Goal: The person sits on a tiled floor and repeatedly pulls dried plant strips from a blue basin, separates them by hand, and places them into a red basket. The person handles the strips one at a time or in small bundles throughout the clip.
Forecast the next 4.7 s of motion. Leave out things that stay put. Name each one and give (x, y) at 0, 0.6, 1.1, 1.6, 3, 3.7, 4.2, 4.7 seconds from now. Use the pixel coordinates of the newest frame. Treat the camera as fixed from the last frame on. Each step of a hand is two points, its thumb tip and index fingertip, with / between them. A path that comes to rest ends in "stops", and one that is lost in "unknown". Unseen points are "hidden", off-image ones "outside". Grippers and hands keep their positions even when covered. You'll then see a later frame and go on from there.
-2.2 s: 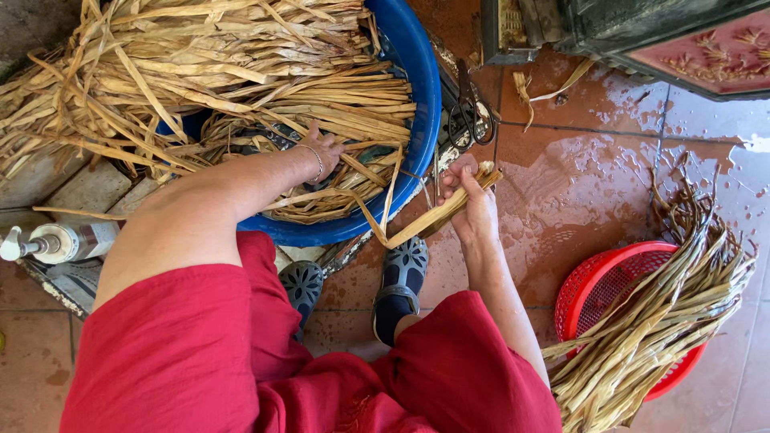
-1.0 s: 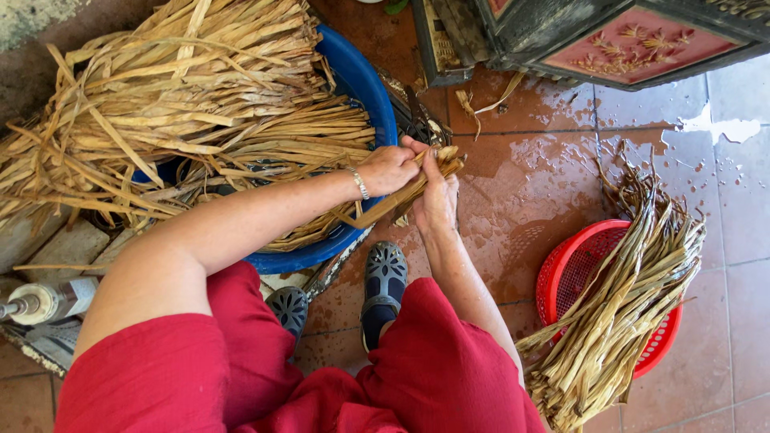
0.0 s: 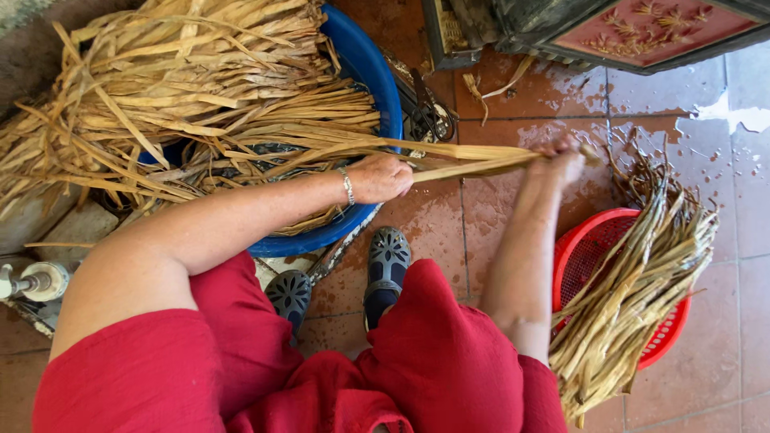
bundle of dried plant strips: (481, 162) (531, 192) (504, 189) (410, 189) (477, 172) (498, 159) (518, 147) (412, 167)
left hand: (406, 182)/(395, 197) (306, 223)/(311, 223) (293, 165)/(289, 157) (393, 149)/(393, 153) (372, 186)/(360, 194) (320, 206)/(333, 196) (307, 167)/(305, 159) (398, 142)/(407, 147)
right hand: (569, 143)/(566, 139) (635, 144)/(629, 150) (603, 133)/(583, 148) (429, 140)/(424, 133) (573, 160)/(574, 162) unknown

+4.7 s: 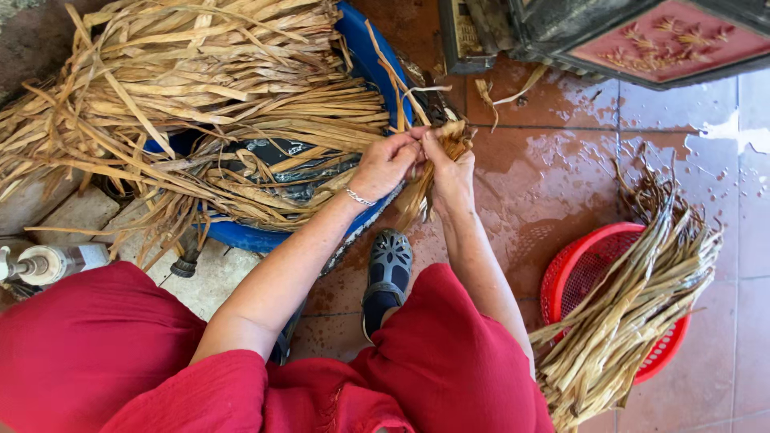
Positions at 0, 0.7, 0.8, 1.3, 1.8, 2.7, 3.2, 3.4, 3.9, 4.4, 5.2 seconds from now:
bundle of dried plant strips: (427, 174) (501, 182) (500, 183) (543, 173) (539, 177) (446, 192) (485, 184) (497, 181) (529, 187) (527, 182) (451, 187)
left hand: (414, 147)/(422, 153) (434, 198)/(430, 207) (433, 199)/(427, 209) (319, 169)/(319, 161) (322, 189)/(318, 184) (435, 166)/(434, 182) (416, 188)/(409, 202) (399, 190)/(394, 205) (349, 200)/(341, 212) (338, 185)/(331, 170) (410, 174)/(415, 168)
right hand: (429, 136)/(425, 132) (543, 145)/(537, 142) (551, 148)/(547, 146) (664, 164)/(653, 157) (608, 148)/(598, 146) (463, 143)/(460, 148) (525, 142)/(524, 145) (549, 143)/(545, 145) (597, 154)/(590, 158) (600, 145)/(591, 148) (466, 141)/(461, 135)

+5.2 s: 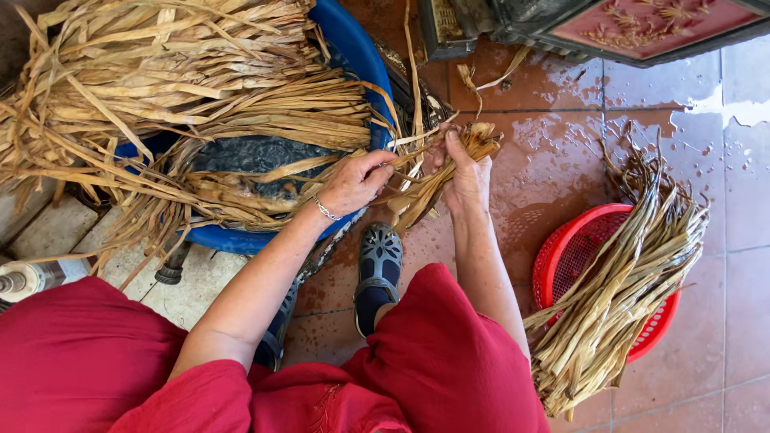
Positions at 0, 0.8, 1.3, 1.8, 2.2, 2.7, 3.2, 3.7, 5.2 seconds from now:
bundle of dried plant strips: (436, 180) (472, 189) (529, 182) (548, 180) (496, 175) (445, 189) (430, 180) (490, 158) hidden
left hand: (393, 169)/(398, 162) (439, 192)/(433, 191) (357, 190)/(351, 196) (295, 172)/(293, 174) (316, 177)/(317, 182) (330, 151)/(330, 151) (426, 148)/(425, 156) (484, 161)/(472, 172) (336, 184)/(330, 179)
right hand: (449, 132)/(444, 126) (547, 155)/(545, 154) (621, 166)/(622, 164) (661, 151)/(643, 153) (573, 129)/(569, 131) (470, 131)/(461, 134) (448, 127)/(443, 122) (514, 130)/(505, 131) unknown

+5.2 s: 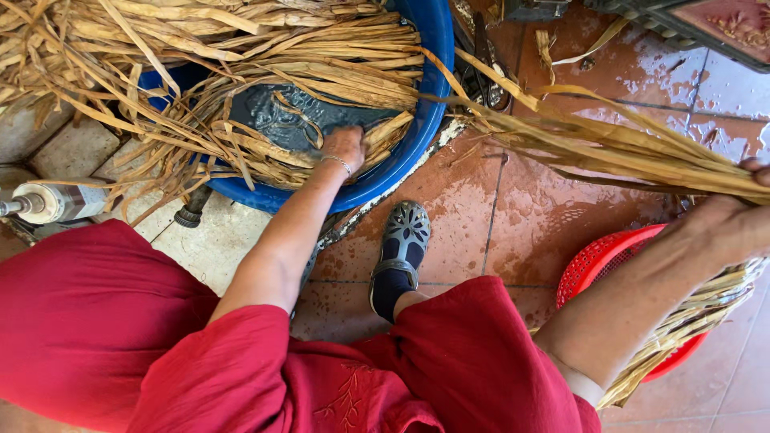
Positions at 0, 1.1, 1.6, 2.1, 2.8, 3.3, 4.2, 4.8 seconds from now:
bundle of dried plant strips: hidden (455, 159) (462, 158) (530, 149) (593, 180) (590, 171) (497, 165) (521, 156)
left hand: (365, 145)/(359, 138) (423, 115)/(421, 90) (486, 113)/(470, 132) (454, 176)/(442, 190) (376, 176)/(365, 189) (394, 116)/(401, 110) (468, 112)/(488, 91) (533, 96)/(516, 110)

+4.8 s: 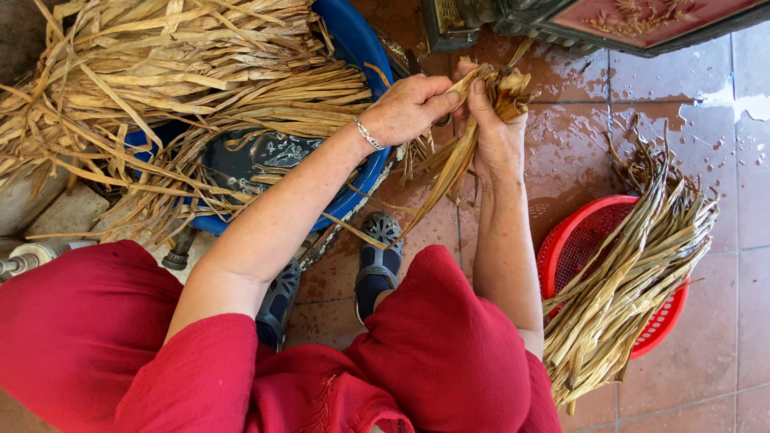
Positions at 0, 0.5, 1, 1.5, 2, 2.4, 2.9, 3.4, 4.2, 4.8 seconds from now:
bundle of dried plant strips: (460, 150) (479, 132) (504, 139) (528, 143) (538, 136) (536, 136) (476, 162) (426, 182) (428, 176) (442, 178)
left hand: (457, 101)/(450, 116) (431, 144)/(418, 163) (379, 165)/(368, 182) (333, 167)/(328, 182) (272, 161)/(268, 155) (319, 189)/(307, 180) (325, 95)/(329, 100) (340, 58)/(343, 52) (408, 130)/(411, 126) (418, 121)/(420, 124)
right hand: (476, 87)/(472, 76) (545, 76)/(539, 75) (595, 95)/(588, 95) (649, 103)/(646, 100) (679, 99)/(666, 101) (663, 103)/(659, 95) (508, 101)/(534, 94) (433, 124)/(432, 113) (434, 125)/(441, 116) (466, 128)/(471, 124)

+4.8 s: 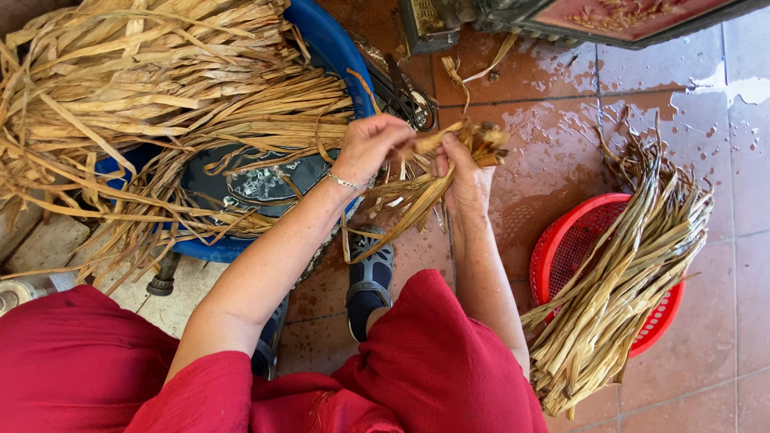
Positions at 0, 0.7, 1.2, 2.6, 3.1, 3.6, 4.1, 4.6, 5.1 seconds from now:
bundle of dried plant strips: (431, 186) (454, 194) (473, 172) (416, 32) (306, 108) (328, 98) (282, 215) (290, 233) (294, 200)
left hand: (402, 130)/(405, 133) (472, 151)/(465, 156) (429, 173)/(418, 188) (408, 130)/(420, 58) (240, 207)/(239, 146) (279, 177)/(274, 153) (255, 221)/(253, 210) (255, 236)/(254, 232) (247, 243)/(251, 231)
right hand: (452, 135)/(457, 131) (482, 142)/(481, 134) (524, 127)/(522, 126) unknown

